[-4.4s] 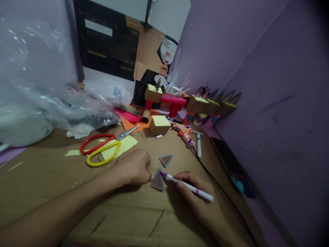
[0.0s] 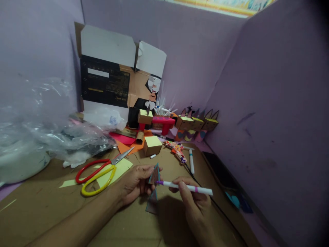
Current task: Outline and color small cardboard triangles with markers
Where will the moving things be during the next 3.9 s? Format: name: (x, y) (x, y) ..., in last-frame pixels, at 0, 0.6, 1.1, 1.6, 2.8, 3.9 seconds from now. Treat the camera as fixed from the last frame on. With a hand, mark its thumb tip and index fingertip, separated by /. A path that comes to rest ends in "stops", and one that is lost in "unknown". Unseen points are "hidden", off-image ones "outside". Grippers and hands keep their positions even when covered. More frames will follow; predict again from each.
white marker with purple tip: (185, 187) (184, 184) (183, 185) (181, 187) (179, 191) (183, 190)
right hand: (180, 183)/(174, 183) (179, 184)/(174, 179) (177, 185)/(171, 180) (176, 187)/(170, 181) (174, 190)/(167, 187) (178, 187)/(171, 185)

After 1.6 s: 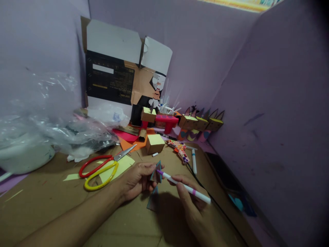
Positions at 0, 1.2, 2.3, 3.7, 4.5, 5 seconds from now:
right hand: (179, 186)/(173, 180) (177, 189)/(170, 185) (181, 186)/(174, 184) (183, 185)/(176, 185) (180, 189)/(172, 188) (179, 189)/(172, 187)

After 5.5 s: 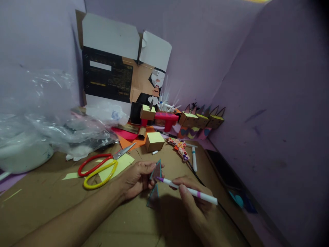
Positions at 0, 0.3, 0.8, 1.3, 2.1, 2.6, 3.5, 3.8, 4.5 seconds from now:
white marker with purple tip: (187, 190) (191, 190) (191, 190) (183, 191) (183, 189) (203, 178) (159, 186) (175, 190) (169, 190)
blue-edged cardboard triangle: (157, 172) (156, 172) (156, 173) (157, 172) (158, 174) (148, 161) (141, 183) (142, 182) (143, 168)
blue-edged cardboard triangle: (153, 199) (153, 199) (153, 199) (153, 199) (153, 199) (153, 199) (151, 201) (151, 199) (159, 174)
left hand: (158, 166)/(163, 167) (157, 165)/(163, 167) (157, 165)/(163, 166) (159, 166)/(164, 168) (161, 166)/(164, 171) (149, 156)/(154, 157) (142, 175)/(140, 181) (142, 175)/(141, 182) (142, 162)/(141, 168)
right hand: (181, 186)/(173, 185) (183, 185)/(175, 187) (183, 186)/(175, 186) (177, 188)/(169, 187) (177, 186)/(169, 186) (192, 174)/(187, 166) (157, 212)/(158, 202) (156, 207)/(162, 201) (162, 179)/(165, 180)

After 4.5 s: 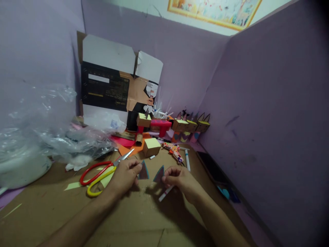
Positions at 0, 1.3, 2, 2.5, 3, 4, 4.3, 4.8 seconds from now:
white marker with purple tip: (168, 191) (168, 191) (168, 191) (168, 191) (168, 191) (178, 168) (177, 170) (183, 166)
blue-edged cardboard triangle: (143, 172) (148, 182) (145, 185) stops
small white marker cap: (152, 157) (152, 157) (152, 157) (152, 157) (152, 157) (139, 163) (142, 169) (140, 162)
left hand: (143, 166)/(142, 172) (149, 173)/(148, 181) (145, 170)/(144, 175) (151, 149)/(145, 137) (147, 149)/(143, 144) (140, 163)/(138, 168) (141, 169)/(139, 174) (149, 189)/(141, 185)
right hand: (162, 180)/(164, 181) (159, 182)/(161, 181) (166, 171)/(163, 171) (180, 180)/(171, 178) (187, 168)/(188, 173) (182, 169)/(179, 169) (181, 172)/(178, 172) (180, 166)/(178, 165)

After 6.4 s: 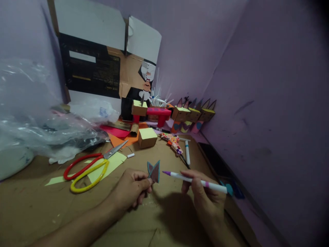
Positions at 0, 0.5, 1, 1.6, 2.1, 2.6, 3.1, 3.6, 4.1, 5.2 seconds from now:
white marker with purple tip: (195, 182) (186, 181) (186, 180) (181, 181) (181, 183) (183, 179) (182, 179) (186, 175) (186, 177) (184, 182)
right hand: (192, 178)/(184, 174) (180, 179)/(174, 174) (180, 177)/(173, 174) (176, 178)/(169, 176) (175, 180)/(168, 179) (178, 174)/(172, 175) (176, 176)/(170, 175) (181, 171)/(175, 172) (181, 172)/(175, 175) (179, 176)/(173, 181)

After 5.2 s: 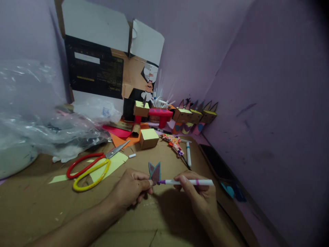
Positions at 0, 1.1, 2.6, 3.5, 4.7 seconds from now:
white marker with purple tip: (185, 183) (185, 179) (184, 179) (197, 169) (192, 171)
blue-edged cardboard triangle: (156, 174) (156, 175) (156, 174) (158, 201) (158, 201)
left hand: (155, 180)/(152, 194) (154, 180)/(152, 193) (154, 179)/(151, 193) (158, 181)/(156, 164) (151, 174)/(153, 160)
right hand: (181, 177)/(175, 182) (179, 178)/(174, 175) (179, 176)/(174, 178) (190, 165)/(184, 160) (186, 168)/(180, 163)

